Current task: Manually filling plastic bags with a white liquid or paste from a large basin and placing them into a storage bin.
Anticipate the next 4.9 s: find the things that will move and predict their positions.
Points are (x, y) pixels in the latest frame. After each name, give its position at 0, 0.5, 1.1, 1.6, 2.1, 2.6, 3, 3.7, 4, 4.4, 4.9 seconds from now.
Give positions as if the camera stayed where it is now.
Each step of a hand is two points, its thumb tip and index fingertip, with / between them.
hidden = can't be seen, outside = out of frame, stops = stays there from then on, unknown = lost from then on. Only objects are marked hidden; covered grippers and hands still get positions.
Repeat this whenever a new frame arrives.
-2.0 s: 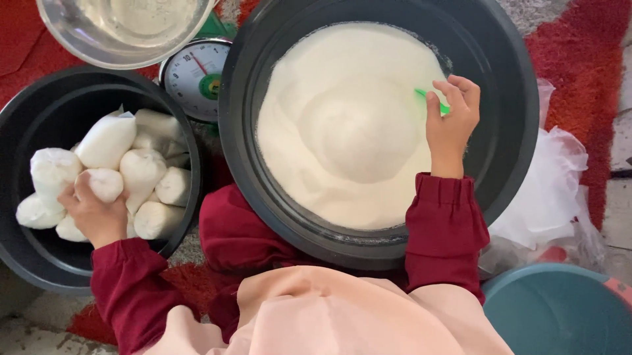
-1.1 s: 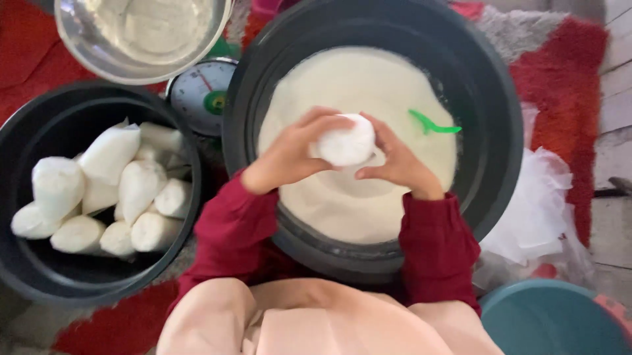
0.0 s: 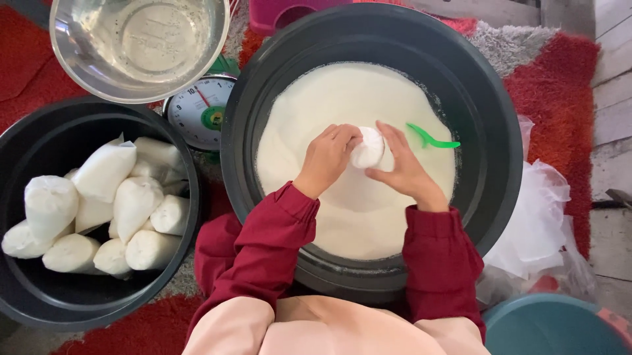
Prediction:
plastic bag of white powder: (366, 148) (367, 150) (370, 151) (366, 156) (366, 155) (367, 154) (367, 157) (368, 157) (365, 160) (363, 161) (371, 158)
left hand: (356, 137)/(358, 141) (364, 135)/(362, 136) (364, 150)/(360, 138) (362, 147)/(353, 151) (364, 150)/(355, 153) (364, 145)/(364, 146) (364, 145)/(364, 147) (365, 147)/(368, 146) (366, 153)/(364, 150) (361, 154)/(362, 150) (371, 150)/(372, 137)
right hand: (361, 175)/(375, 124) (369, 147)/(372, 137) (369, 151)/(370, 143) (374, 144)/(371, 144) (370, 147)/(370, 145) (370, 144)/(372, 145) (375, 145)/(378, 145) (380, 141)/(378, 138) (372, 147)/(371, 143) (371, 146)/(370, 143) (384, 139)/(382, 137)

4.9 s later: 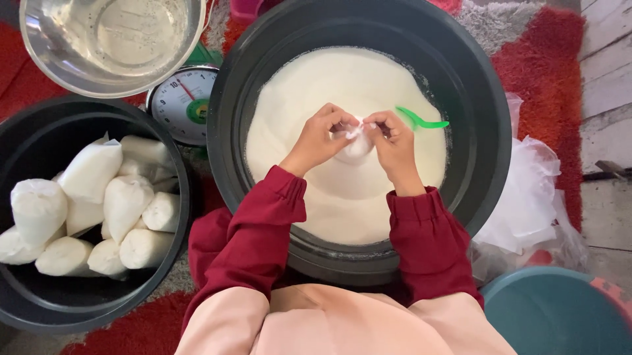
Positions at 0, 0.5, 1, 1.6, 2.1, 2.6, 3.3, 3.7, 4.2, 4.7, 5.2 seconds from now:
left hand: (355, 137)/(356, 124) (349, 128)/(354, 123) (351, 122)/(354, 118) (344, 116)/(353, 107) (358, 120)/(356, 117) (349, 115)/(351, 117) (355, 126)/(357, 129) (355, 130)/(355, 131) (357, 131)/(357, 132) (361, 138)/(361, 135) (362, 139)/(356, 140)
right hand: (368, 125)/(365, 123) (360, 133)/(365, 132) (363, 130)/(365, 128) (361, 126)/(364, 126) (366, 134)/(372, 121) (396, 126)/(396, 122) (379, 131)/(368, 135) (397, 119)/(395, 112) (406, 129)/(384, 133) (381, 126)/(382, 128) (389, 122)/(382, 133)

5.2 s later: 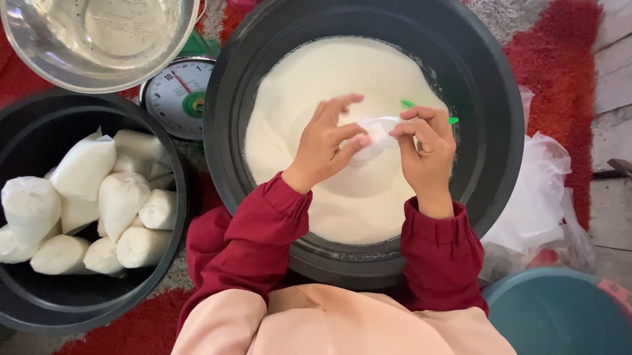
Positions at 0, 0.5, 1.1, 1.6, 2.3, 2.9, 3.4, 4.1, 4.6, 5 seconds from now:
plastic bag of white powder: (373, 140) (368, 139) (369, 136) (372, 149) (359, 108) (371, 109) (418, 105) (431, 105) (438, 106) (440, 107)
left hand: (370, 138)/(364, 138) (350, 118)/(367, 104) (364, 145)/(343, 80) (377, 146)/(385, 135) (292, 84)/(319, 95) (290, 94)/(308, 105) (360, 103)/(380, 106) (369, 101)/(369, 105) (365, 99)/(367, 99) (363, 98)/(363, 101)
right hand: (399, 121)/(391, 132) (368, 154)/(379, 127) (389, 131)/(393, 130) (391, 136)/(391, 134) (435, 95)/(416, 89) (438, 128)/(400, 124) (468, 110)/(434, 95) (489, 107)/(458, 93) (494, 111)/(465, 94) (499, 115)/(471, 92)

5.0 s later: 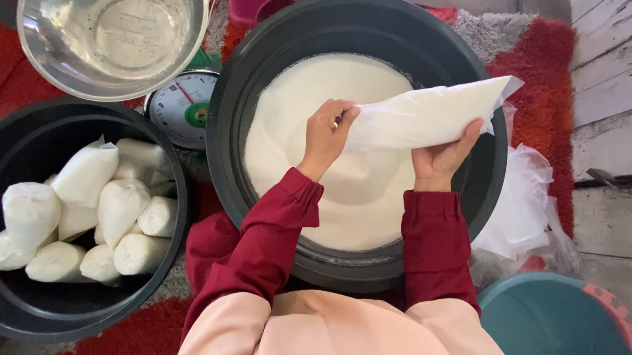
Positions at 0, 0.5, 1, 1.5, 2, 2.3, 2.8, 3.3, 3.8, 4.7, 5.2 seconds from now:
plastic bag of white powder: (430, 116) (429, 117) (432, 117) (431, 117) (438, 113) (440, 113) stops
left hand: (357, 108)/(357, 111) (357, 105)/(360, 109) (355, 109)/(360, 109) (352, 108)/(358, 106) (355, 115)/(363, 106) (356, 116)/(363, 95) (352, 120)/(361, 92) (350, 120)/(362, 88) (349, 121)/(360, 91) stops
right hand: (484, 125)/(459, 103) (486, 125)/(461, 102) (489, 125)/(464, 103) (488, 123)/(464, 102) (485, 127)/(464, 105) (487, 127)/(465, 103) (487, 128)/(465, 104) (491, 125)/(469, 103) (489, 127)/(469, 103) (495, 127)/(476, 99) (494, 129)/(477, 100)

